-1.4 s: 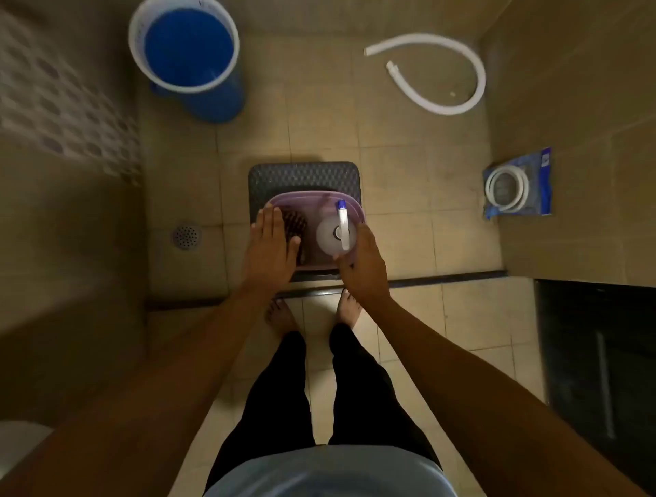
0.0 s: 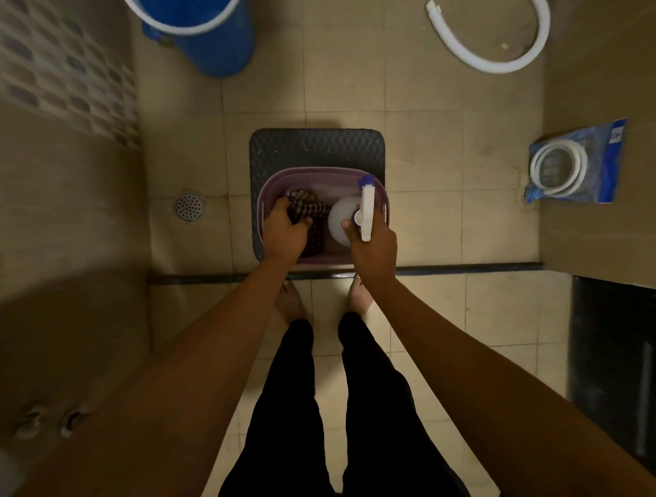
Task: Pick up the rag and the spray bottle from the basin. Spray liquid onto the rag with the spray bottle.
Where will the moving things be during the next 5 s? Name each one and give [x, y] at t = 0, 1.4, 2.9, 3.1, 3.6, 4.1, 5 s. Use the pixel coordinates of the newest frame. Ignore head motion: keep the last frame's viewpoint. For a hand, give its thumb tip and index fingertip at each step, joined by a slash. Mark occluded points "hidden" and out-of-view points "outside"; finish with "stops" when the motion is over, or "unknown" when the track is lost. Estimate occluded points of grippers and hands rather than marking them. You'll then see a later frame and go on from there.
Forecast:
brown plaid rag: [306, 218] [154, 141] hidden hidden hidden hidden hidden
white spray bottle with blue nozzle: [352, 220] [360, 190] hidden hidden hidden hidden hidden
left hand: [307, 216]/[297, 202] [67, 73]/[120, 65] unknown
right hand: [346, 221]/[361, 210] outside/[374, 55] unknown

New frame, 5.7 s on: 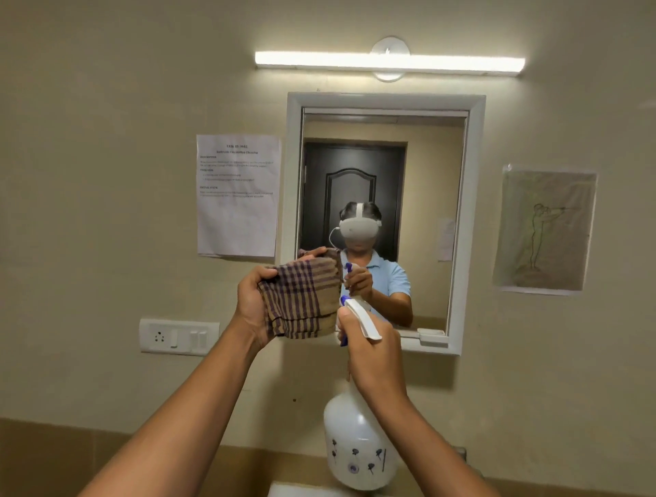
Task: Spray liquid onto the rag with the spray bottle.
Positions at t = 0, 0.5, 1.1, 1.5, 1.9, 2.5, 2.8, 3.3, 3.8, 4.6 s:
brown plaid rag: [300, 297] [270, 281] [276, 287] [297, 295] [289, 300] [250, 307] [269, 312] [310, 319] [281, 329] [250, 349]
white spray bottle with blue nozzle: [361, 418] [361, 263] [410, 250] [463, 278] [420, 308] [336, 325] [385, 338] [463, 366] [389, 389] [367, 424]
left hand: [282, 271]/[310, 274] [240, 259]/[271, 248] [248, 264]/[276, 255] [272, 270]/[302, 261] [266, 277]/[293, 268] [227, 286]/[253, 277] [245, 289]/[268, 279] [291, 296]/[316, 286] [265, 306]/[287, 303] [228, 326]/[256, 321]
right hand: [346, 304]/[342, 336] [349, 162]/[343, 188] [418, 154]/[406, 179] [476, 180]/[461, 205] [422, 217]/[409, 237] [328, 236]/[324, 255] [378, 249]/[373, 264] [462, 274]/[454, 296] [385, 298]/[378, 318] [355, 328]/[353, 349]

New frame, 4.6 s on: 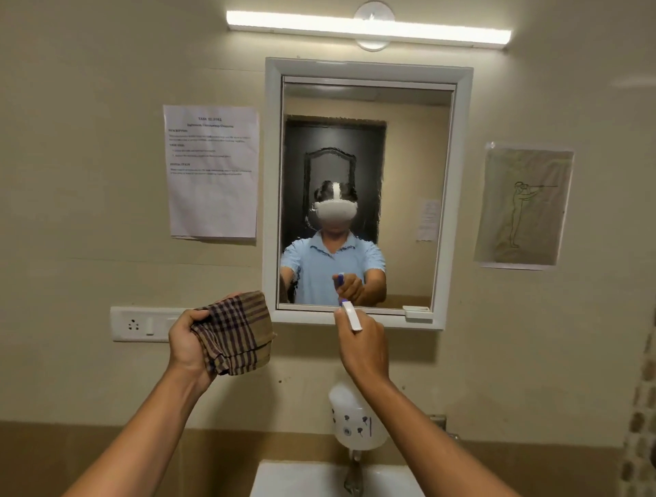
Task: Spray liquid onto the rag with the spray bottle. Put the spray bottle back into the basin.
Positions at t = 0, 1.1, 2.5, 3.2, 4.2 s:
brown plaid rag: [234, 333] [285, 349] outside outside outside
white spray bottle with blue nozzle: [358, 402] [412, 426] outside outside outside
left hand: [209, 310]/[240, 304] [261, 325]/[285, 320] outside outside outside
right hand: [343, 307]/[342, 329] [401, 331]/[400, 355] outside unknown

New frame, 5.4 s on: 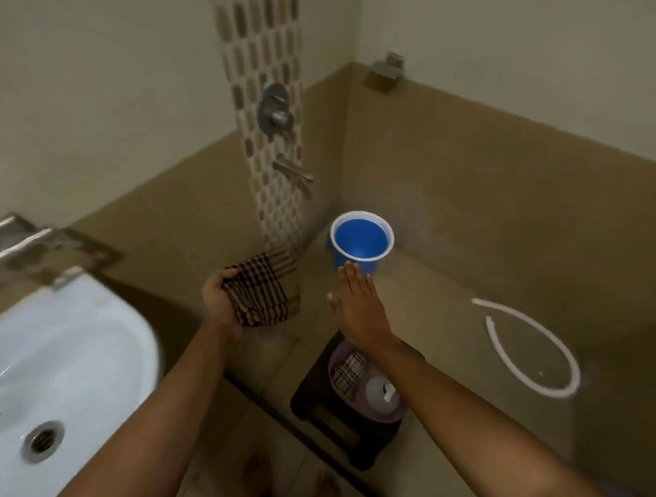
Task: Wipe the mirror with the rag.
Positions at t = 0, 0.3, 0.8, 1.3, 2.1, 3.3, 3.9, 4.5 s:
brown plaid rag: [261, 289] [151, 306] outside hidden hidden hidden hidden hidden
left hand: [239, 271]/[255, 266] [110, 294]/[153, 269] outside unknown
right hand: [330, 286]/[342, 277] [235, 284]/[250, 258] outside outside unknown

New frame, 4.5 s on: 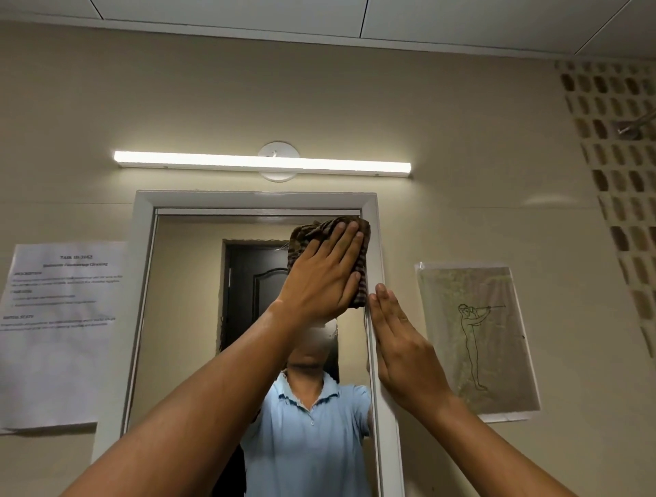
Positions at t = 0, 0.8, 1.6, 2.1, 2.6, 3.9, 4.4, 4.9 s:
brown plaid rag: [330, 258] [175, 259] [336, 331] [322, 319] [186, 299] [336, 377] [297, 404] [182, 394]
left hand: [358, 271]/[357, 230] [207, 269]/[198, 226] [366, 351]/[360, 303] [347, 335]/[346, 289] [216, 313]/[215, 266] [370, 394]/[363, 342] [317, 427]/[320, 370] [212, 411]/[213, 354]
right hand: [387, 340]/[374, 292] [382, 343]/[374, 294] [390, 373]/[384, 322] [396, 397]/[386, 333] [378, 395]/[380, 336] [379, 405]/[381, 350] [386, 423]/[384, 357] [371, 421]/[383, 358]

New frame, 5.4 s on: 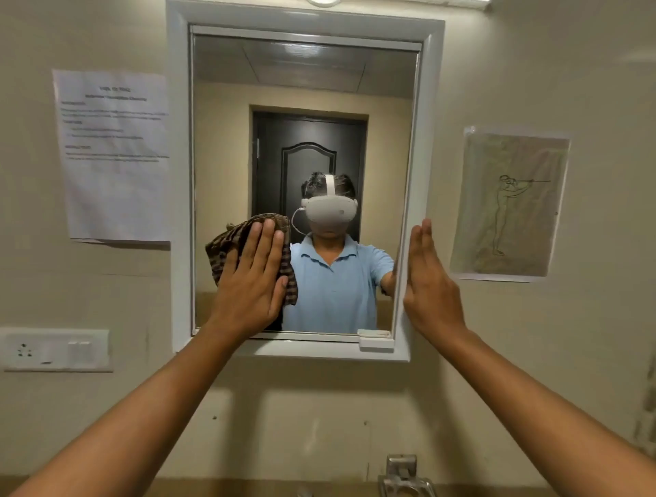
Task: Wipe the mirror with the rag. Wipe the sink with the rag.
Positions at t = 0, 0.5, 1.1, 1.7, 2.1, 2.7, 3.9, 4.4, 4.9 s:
brown plaid rag: [252, 258] [367, 263] [361, 290] [218, 294] [190, 325] [188, 424] outside outside outside
left hand: [282, 274]/[273, 229] [395, 278]/[392, 236] [384, 317]/[385, 272] [247, 314]/[244, 268] [215, 360]/[213, 304] [193, 445]/[186, 401] outside outside outside
right hand: [400, 279]/[419, 222] [416, 292]/[416, 244] [419, 319]/[414, 265] [399, 309]/[413, 265] [400, 313]/[412, 269] [390, 413]/[387, 361] outside outside outside

